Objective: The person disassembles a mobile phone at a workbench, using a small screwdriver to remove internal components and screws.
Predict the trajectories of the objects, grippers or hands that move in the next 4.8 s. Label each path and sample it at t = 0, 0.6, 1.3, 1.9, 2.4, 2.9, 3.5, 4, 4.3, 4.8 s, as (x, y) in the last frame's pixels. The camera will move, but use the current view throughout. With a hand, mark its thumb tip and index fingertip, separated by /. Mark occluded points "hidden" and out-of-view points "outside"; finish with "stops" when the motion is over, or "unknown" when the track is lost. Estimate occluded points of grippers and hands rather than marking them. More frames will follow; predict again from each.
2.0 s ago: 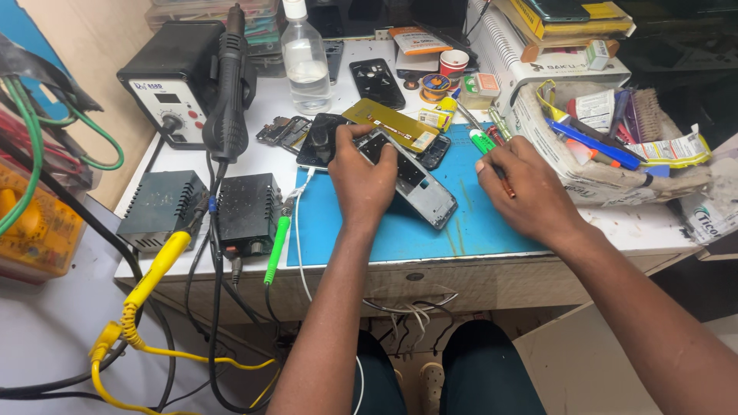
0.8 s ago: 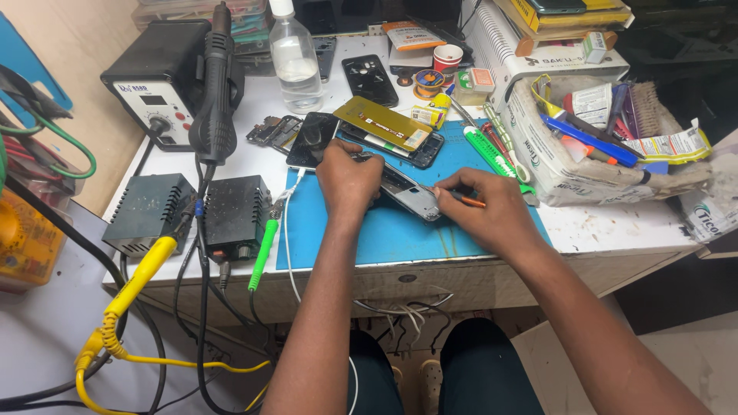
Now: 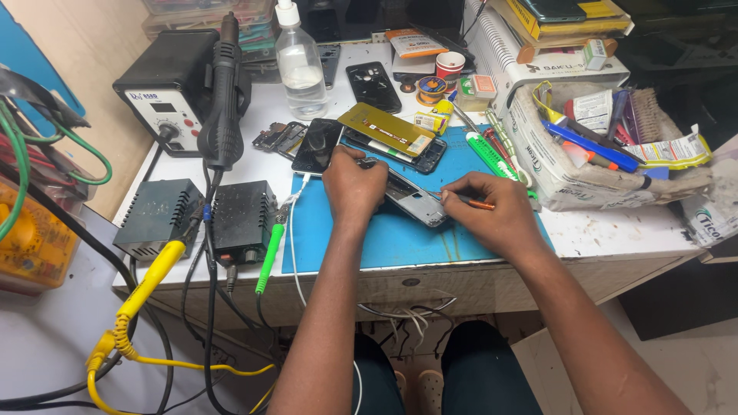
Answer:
small orange-handled screwdriver: (468, 202) (463, 202) (463, 204) (461, 203) (458, 201) (459, 202) (446, 193) (457, 185) (465, 181) (482, 187)
right hand: (445, 199)/(444, 194) (445, 198)/(447, 194) (443, 202)/(444, 192) (441, 202)/(443, 197) (437, 199)/(440, 195) (439, 199)/(441, 196) (428, 192)/(430, 180) (439, 193)/(442, 184) (447, 185)/(448, 179) (458, 182)/(452, 164)

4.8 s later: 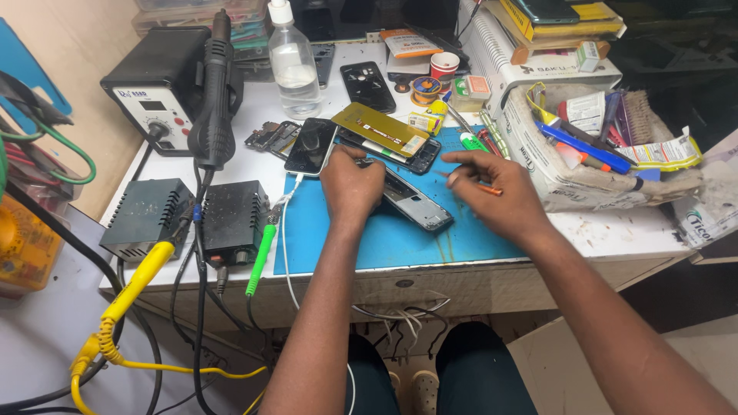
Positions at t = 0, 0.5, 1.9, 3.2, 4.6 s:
small orange-handled screwdriver: (476, 186) (467, 197) (460, 201) (438, 186) (438, 189)
right hand: (453, 181)/(446, 163) (447, 196)/(445, 196) (441, 199)/(446, 196) (422, 186)/(426, 180) (421, 190)/(424, 185)

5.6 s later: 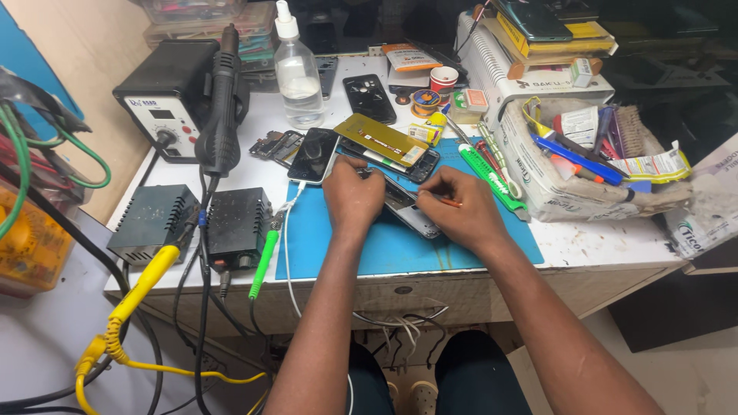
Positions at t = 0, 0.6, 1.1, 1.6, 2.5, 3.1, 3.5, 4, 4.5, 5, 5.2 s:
small orange-handled screwdriver: (438, 198) (442, 183) (458, 166) (451, 198) (449, 204) (445, 202) (433, 192) (440, 197) (436, 194) stops
left hand: (374, 171)/(362, 167) (389, 161)/(378, 150) (386, 165)/(374, 155) (381, 177)/(368, 174) (382, 176)/(369, 173) (383, 177)/(370, 174) (383, 177)/(370, 173) (385, 172)/(369, 168) (377, 176)/(372, 174) stops
right hand: (423, 197)/(427, 197) (417, 181)/(422, 176) (435, 159)/(438, 156) (430, 200)/(433, 195) (433, 202)/(436, 205) (427, 200)/(430, 200) (417, 191)/(422, 193) (422, 196)/(428, 195) (420, 197)/(428, 194) (422, 197)/(431, 194) (417, 196)/(425, 192)

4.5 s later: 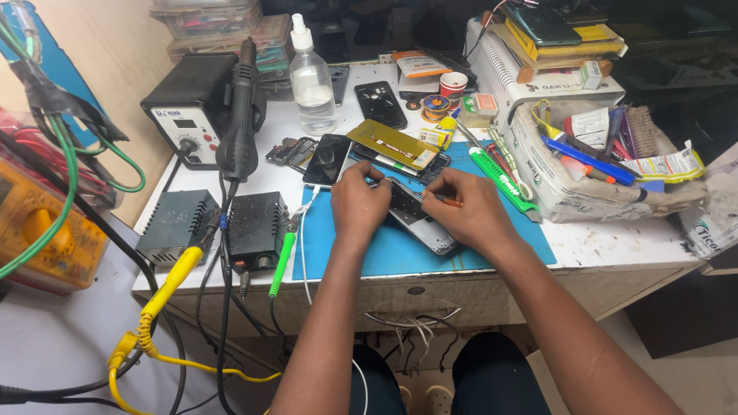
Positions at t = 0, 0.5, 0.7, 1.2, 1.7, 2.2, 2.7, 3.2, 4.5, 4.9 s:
small orange-handled screwdriver: (442, 198) (445, 201) (440, 200) (444, 199) (448, 191) (463, 193) (457, 199) (460, 196) (441, 178) (496, 178)
left hand: (385, 182)/(380, 180) (383, 179)/(378, 178) (385, 181)/(380, 180) (382, 182)/(379, 181) (383, 182)/(381, 181) (396, 169)/(390, 165) (406, 163)/(415, 165) (399, 158)/(415, 162) (392, 162)/(411, 163) (394, 168)/(411, 170)
right hand: (427, 201)/(434, 198) (428, 201)/(437, 198) (424, 200)/(432, 196) (426, 198)/(434, 198) (433, 196)/(438, 196) (436, 188)/(436, 174) (426, 200)/(427, 180) (424, 200)/(427, 171) (425, 173)/(429, 165) (465, 163)/(461, 176)

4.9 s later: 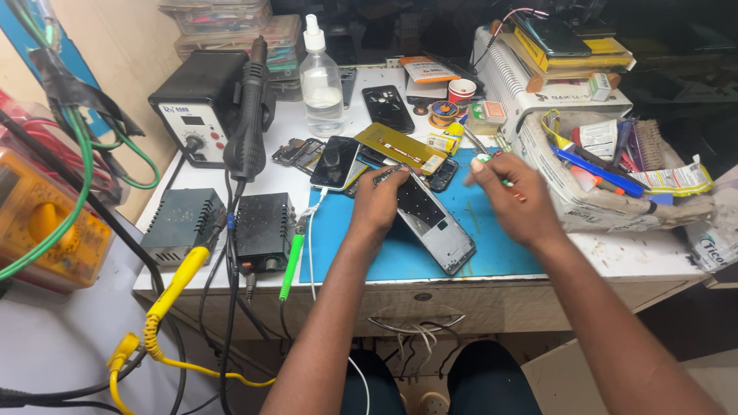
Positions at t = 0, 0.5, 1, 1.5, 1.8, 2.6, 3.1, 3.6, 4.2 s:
small orange-handled screwdriver: (506, 184) (459, 207) (459, 205) (449, 204) (445, 199) (446, 186) (459, 176) (473, 166) hidden
right hand: (475, 168)/(470, 181) (440, 199)/(446, 197) (440, 197)/(445, 196) (434, 196)/(441, 195) (428, 191)/(435, 189) (423, 185)/(425, 176) (421, 181)/(427, 166) (442, 164)/(454, 166) (422, 186)/(432, 174)

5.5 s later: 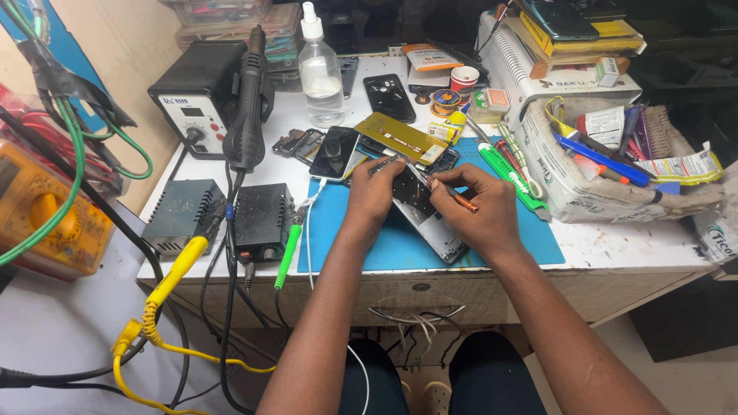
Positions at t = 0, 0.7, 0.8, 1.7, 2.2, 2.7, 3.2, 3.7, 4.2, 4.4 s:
small orange-handled screwdriver: (452, 194) (447, 194) (444, 194) (448, 192) (444, 193) (439, 185) (458, 171) (443, 171) (462, 142) (470, 129)
right hand: (435, 186)/(436, 180) (429, 186)/(433, 179) (427, 187)/(433, 181) (429, 179)/(433, 175) (427, 186)/(431, 177) (420, 180)/(425, 170) (439, 157)/(441, 149) (420, 171)/(425, 164) (415, 164)/(419, 156) (441, 121)/(453, 134)

